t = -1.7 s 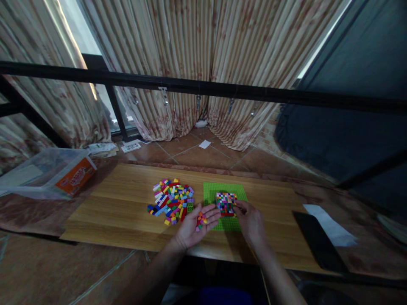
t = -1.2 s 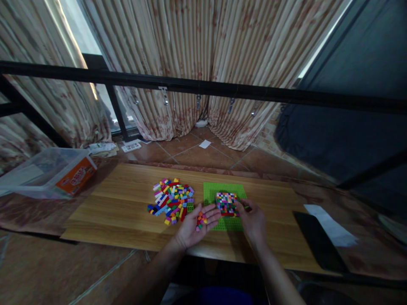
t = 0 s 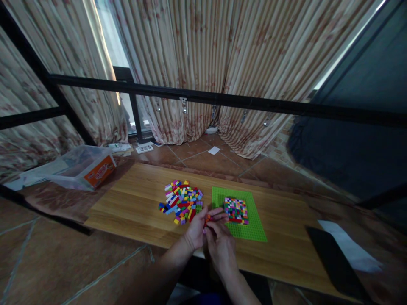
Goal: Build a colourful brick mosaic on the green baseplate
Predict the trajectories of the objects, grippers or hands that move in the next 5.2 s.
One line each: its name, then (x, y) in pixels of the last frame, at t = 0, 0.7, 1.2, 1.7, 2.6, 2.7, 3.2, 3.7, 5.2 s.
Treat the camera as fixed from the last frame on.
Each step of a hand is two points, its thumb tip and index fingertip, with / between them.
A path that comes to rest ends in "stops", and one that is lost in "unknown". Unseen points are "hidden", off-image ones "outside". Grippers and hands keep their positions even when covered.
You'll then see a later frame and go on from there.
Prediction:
left hand: (209, 206)/(221, 209) (217, 214)/(222, 217) (219, 219)/(221, 216) (217, 215)/(219, 219) (218, 214)/(219, 219) (218, 214)/(219, 219) (218, 215)/(219, 218) (218, 214)/(219, 219) (218, 214)/(223, 218)
right hand: (209, 229)/(204, 224) (226, 219)/(219, 209) (223, 222)/(214, 211) (243, 220)/(238, 214) (248, 211)/(244, 209) (248, 212)/(244, 209) (245, 210)/(245, 208) (245, 209)/(244, 208) (249, 211)/(246, 208)

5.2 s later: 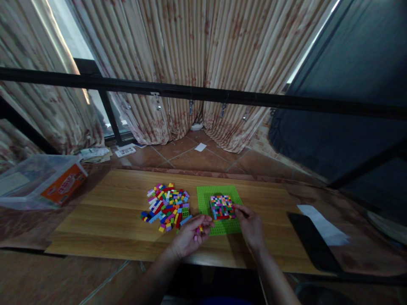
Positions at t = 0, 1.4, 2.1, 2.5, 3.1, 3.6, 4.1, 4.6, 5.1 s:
handful of small pink, orange and red bricks: (199, 231) (200, 230) (202, 233) (202, 235) (209, 247) hidden hidden hidden hidden
left hand: (204, 216)/(210, 220) (205, 216)/(210, 219) (207, 218)/(211, 222) (201, 215)/(214, 219) (209, 224)/(217, 229) (223, 223)/(223, 223) (229, 220)/(229, 216) stops
right hand: (235, 209)/(232, 206) (231, 204)/(230, 203) (218, 207)/(215, 199) (228, 219)/(224, 212) (220, 233)/(214, 231) (242, 219)/(233, 214) (234, 212)/(226, 211) (236, 211)/(233, 211) (236, 210)/(232, 212)

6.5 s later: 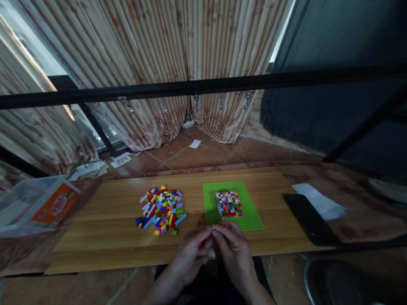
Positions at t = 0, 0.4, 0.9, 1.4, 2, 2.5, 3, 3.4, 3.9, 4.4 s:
small pink brick: hidden hidden (222, 217) (222, 216) (221, 208) hidden hidden hidden hidden hidden
left hand: (211, 229)/(209, 240) (218, 224)/(214, 231) (223, 221)/(224, 218) (223, 222)/(226, 217) (222, 210)/(223, 211) (221, 207)/(222, 206) (220, 205)/(222, 205) (220, 203)/(221, 204) (218, 207)/(219, 207) (223, 208)/(226, 211)
right hand: (216, 234)/(210, 227) (221, 230)/(215, 223) (228, 220)/(220, 213) (228, 220)/(220, 214) (240, 215)/(234, 209) (249, 212)/(243, 208) (241, 196)/(238, 191) (228, 193)/(224, 188) stops

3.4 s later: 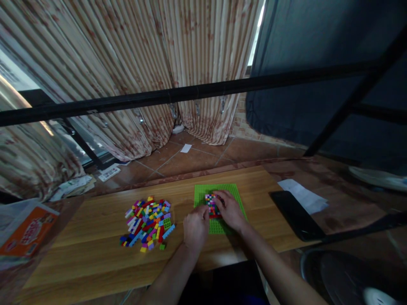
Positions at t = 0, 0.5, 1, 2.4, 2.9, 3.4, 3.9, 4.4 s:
left hand: (207, 211)/(210, 211) (206, 215)/(208, 214) (211, 215)/(214, 218) (189, 219)/(190, 215) (185, 215)/(190, 221) (193, 223)/(193, 222) (192, 219)/(193, 220) (198, 216)/(198, 212)

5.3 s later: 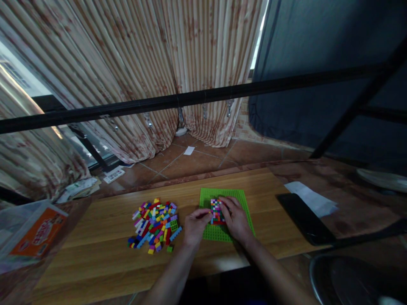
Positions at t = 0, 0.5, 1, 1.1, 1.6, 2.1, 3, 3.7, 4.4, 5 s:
green baseplate with brick mosaic: (225, 213) (225, 213) (225, 213) (225, 213) (225, 213) (225, 214) (214, 212) stops
left hand: (214, 214)/(212, 212) (216, 215)/(212, 212) (213, 214)/(211, 210) (212, 213)/(211, 210) (212, 213)/(212, 210) (208, 212)/(208, 212) (201, 226)/(198, 222) (201, 219)/(199, 218) (204, 215)/(203, 217) (205, 213)/(202, 216)
right hand: (223, 206)/(218, 199) (222, 205)/(218, 199) (222, 206)/(218, 199) (222, 205)/(218, 199) (222, 206)/(218, 199) (222, 206)/(218, 199) (211, 204)/(206, 199) stops

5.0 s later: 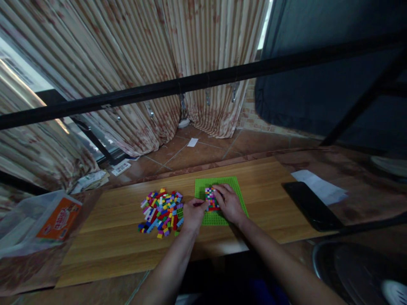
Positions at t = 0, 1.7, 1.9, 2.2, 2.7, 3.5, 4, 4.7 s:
right hand: (216, 193)/(211, 187) (211, 201)/(209, 193) unknown

